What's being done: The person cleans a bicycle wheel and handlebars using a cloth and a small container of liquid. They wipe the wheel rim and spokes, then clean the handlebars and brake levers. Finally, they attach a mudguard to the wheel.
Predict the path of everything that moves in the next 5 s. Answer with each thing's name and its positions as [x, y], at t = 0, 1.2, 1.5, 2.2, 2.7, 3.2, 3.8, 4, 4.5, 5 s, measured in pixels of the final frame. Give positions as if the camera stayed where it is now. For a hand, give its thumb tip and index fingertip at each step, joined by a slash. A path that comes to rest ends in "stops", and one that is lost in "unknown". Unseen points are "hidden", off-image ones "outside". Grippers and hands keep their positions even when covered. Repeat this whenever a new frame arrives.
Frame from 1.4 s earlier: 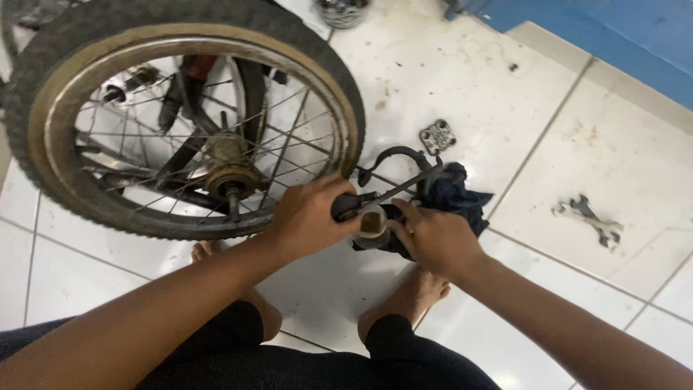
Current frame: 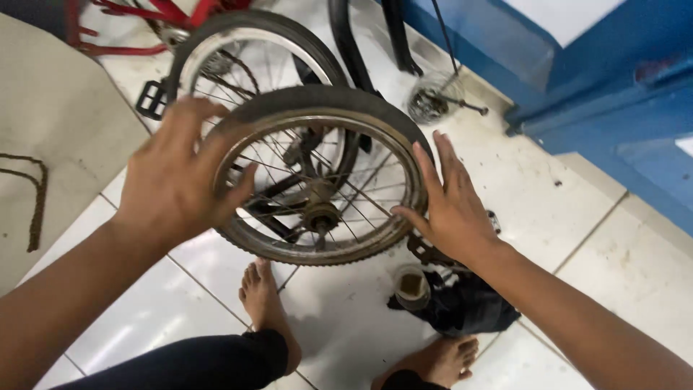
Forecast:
knobby-tyre wheel with rusty rim: [319, 179] [360, 188] [465, 166] [578, 179] [567, 172] [585, 172] [594, 178] stops
handlebar with orange grips: [276, 200] [276, 200] [276, 200] [276, 200] [276, 200] [276, 200] [276, 200] [276, 200] [290, 185] [278, 191]
left hand: [258, 164]/[244, 123] [307, 209]/[296, 179] [424, 167]/[437, 146] [606, 149]/[625, 121] [585, 126]/[633, 65] [544, 131]/[592, 42] [364, 200]/[392, 150] [286, 188]/[296, 155] [241, 199]/[226, 168] [204, 210]/[218, 188]
right hand: [397, 209]/[416, 145] [456, 200]/[457, 180] [532, 204]/[531, 185] [646, 248]/[659, 241] [648, 254]/outside [560, 253]/[580, 244] [467, 202]/[469, 177] [396, 199]/[388, 168] [320, 186]/[332, 160] [297, 183]/[321, 177]

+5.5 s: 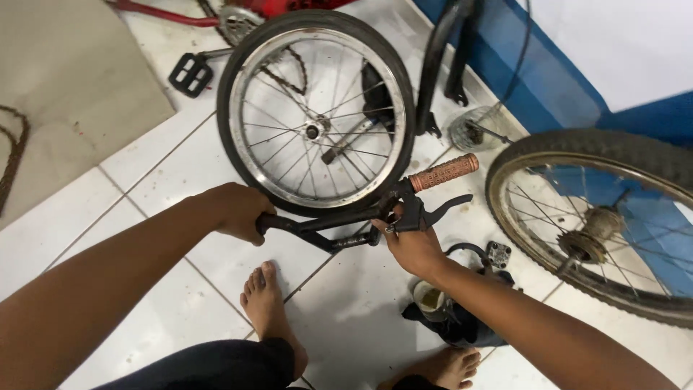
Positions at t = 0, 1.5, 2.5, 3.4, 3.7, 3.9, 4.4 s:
knobby-tyre wheel with rusty rim: [601, 225] [601, 225] [601, 225] [601, 225] [601, 225] [601, 225] [596, 201]
handlebar with orange grips: [336, 220] [411, 228] [524, 255] [531, 239] [511, 232] [505, 229] [519, 228]
left hand: [263, 242]/[262, 227] [346, 225]/[328, 208] [509, 218]/[490, 195] [512, 191]/[535, 182] [462, 203]/[485, 183] [460, 207]/[489, 160] [524, 193]/[505, 156]
right hand: [378, 218]/[389, 212] [463, 281]/[486, 242] [562, 293]/[577, 278] [562, 274]/[566, 266] [558, 273]/[559, 266] [542, 276]/[551, 270] [597, 294]/[613, 290]

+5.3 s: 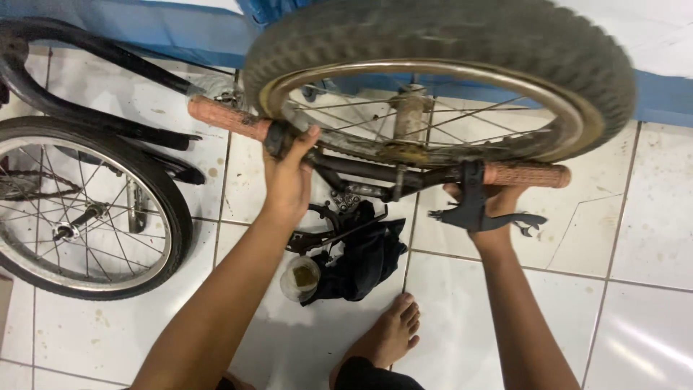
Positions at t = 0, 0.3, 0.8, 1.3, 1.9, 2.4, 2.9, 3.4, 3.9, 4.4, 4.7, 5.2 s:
knobby-tyre wheel with rusty rim: [428, 92] [465, 97] [470, 105] [472, 119] stops
handlebar with orange grips: [374, 173] [407, 174] [429, 178] [416, 190] [429, 183] [430, 183] [431, 189] stops
black curved brake caliper: [321, 219] [321, 219] [321, 219] [321, 219] [321, 219] [321, 219] [321, 219] [321, 219] [321, 219] [360, 211] [448, 248] [472, 240]
dark metal bracket with rod: [314, 239] [314, 239] [314, 239] [314, 239] [314, 239] [314, 239] [314, 239] [314, 239] [324, 243] [339, 240] [419, 257] [439, 250]
left hand: [320, 122]/[291, 123] [362, 137]/[334, 136] [375, 138]/[349, 148] [380, 156]/[363, 145] [385, 170]/[383, 189] [383, 183]/[384, 177] [305, 227]/[313, 207] [293, 304]/[311, 272] [287, 292]/[303, 280] [290, 300]/[307, 279] [303, 300]/[324, 277] [306, 299]/[329, 273]
right hand: [446, 216]/[470, 201] [474, 220]/[501, 206] [465, 177]/[506, 164] [437, 202]/[488, 185] [460, 197]/[476, 178] [466, 193]/[475, 184] [413, 225]/[443, 226] [335, 255]/[338, 234] [331, 245]/[325, 234] [356, 264]/[363, 247] [426, 290]/[442, 287] [450, 281]/[467, 279]

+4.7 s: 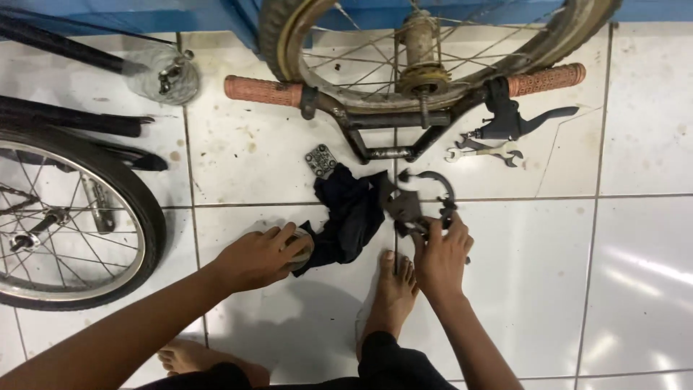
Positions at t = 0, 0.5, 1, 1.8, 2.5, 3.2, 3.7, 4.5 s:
small plastic cup of liquid: [297, 247] [297, 248] [296, 248] [299, 239] [299, 235] [295, 230] [295, 230] hidden
black curved brake caliper: [431, 190] [453, 177] [403, 148] [427, 186] [426, 183] [449, 186] [450, 172] [429, 162]
dark metal bracket with rod: [406, 209] [426, 198] [376, 175] [423, 218] [364, 199] [381, 198] [370, 203] [373, 202]
left hand: [289, 264]/[307, 237] [293, 263]/[312, 233] [292, 266]/[312, 234] [297, 257]/[312, 225] [296, 257]/[308, 223] [371, 220]/[385, 194] [364, 217]/[372, 192] [349, 191]/[350, 176]
right hand: [414, 234]/[429, 227] [437, 220]/[453, 214] [392, 193]/[409, 176] [420, 218]/[433, 214] [354, 211]/[374, 198] [460, 189]/[462, 189] [466, 153]/[468, 158] [385, 212]/[390, 204]

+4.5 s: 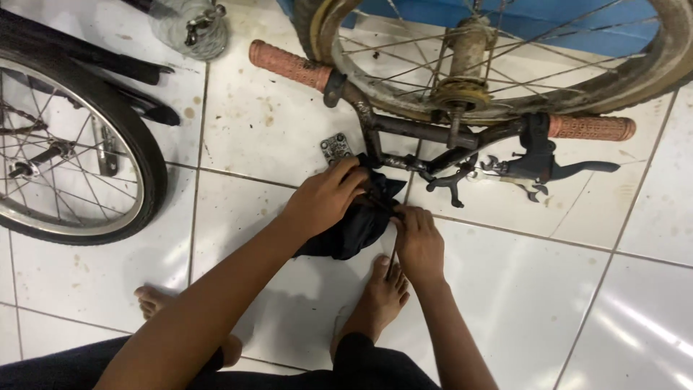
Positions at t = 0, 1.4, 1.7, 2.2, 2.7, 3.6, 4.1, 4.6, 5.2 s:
dark cleaning cloth: [357, 222] [357, 222] [357, 222] [367, 202] [403, 195] [365, 197] [378, 200] [286, 193] [308, 129]
small plastic cup of liquid: hidden [354, 201] [391, 194] [427, 222] [446, 209] [299, 80] [311, 47] stops
dark metal bracket with rod: [381, 204] [456, 189] stops
square metal stem clamp plate: [336, 148] [336, 148] [336, 148] [336, 148] [336, 148] [336, 148] [336, 148] [323, 147] [317, 178]
left hand: [359, 190]/[364, 175] [344, 220]/[369, 178] [391, 228]/[407, 163] [354, 261]/[382, 219] [401, 221]/[417, 209] [366, 262]/[354, 220] [369, 256]/[356, 216] [276, 206]/[259, 189] [303, 154]/[296, 123]
right hand: [391, 217]/[398, 211] [467, 197]/[475, 193] [375, 218]/[414, 172] [439, 229]/[442, 203] [456, 222]/[472, 194] [302, 91]/[321, 65] [276, 140]/[280, 122] [311, 151]/[318, 121] [307, 188]/[305, 157]

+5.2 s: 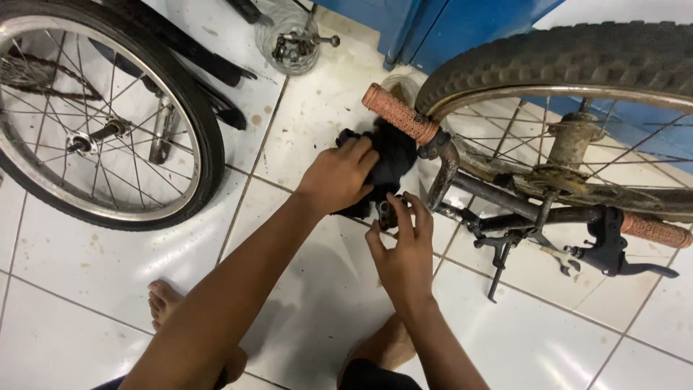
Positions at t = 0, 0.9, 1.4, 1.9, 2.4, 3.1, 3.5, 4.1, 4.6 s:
smooth-tyre wheel with silver rim: [97, 119] [97, 119] [97, 119] [97, 119] [97, 119] [97, 119] [101, 113] [128, 141] [77, 191]
dark cleaning cloth: [381, 160] [368, 135] [361, 118] [349, 96] [346, 105] stops
square metal stem clamp plate: [388, 212] [384, 206] [385, 179] [396, 158] stops
left hand: [371, 183]/[375, 153] [365, 132]/[365, 105] [341, 124]/[357, 96] [344, 149]/[350, 112] [279, 235]/[303, 219] [22, 161]/[6, 145] [4, 139]/outside [11, 176]/[41, 188] outside/[16, 247]
right hand: [381, 223]/[391, 195] [377, 218]/[387, 189] [376, 190]/[385, 162] [387, 171]/[390, 148] [321, 199]/[322, 161] [189, 198]/[172, 149] [136, 115]/[186, 77] [161, 151]/[207, 118] [109, 163]/[140, 131]

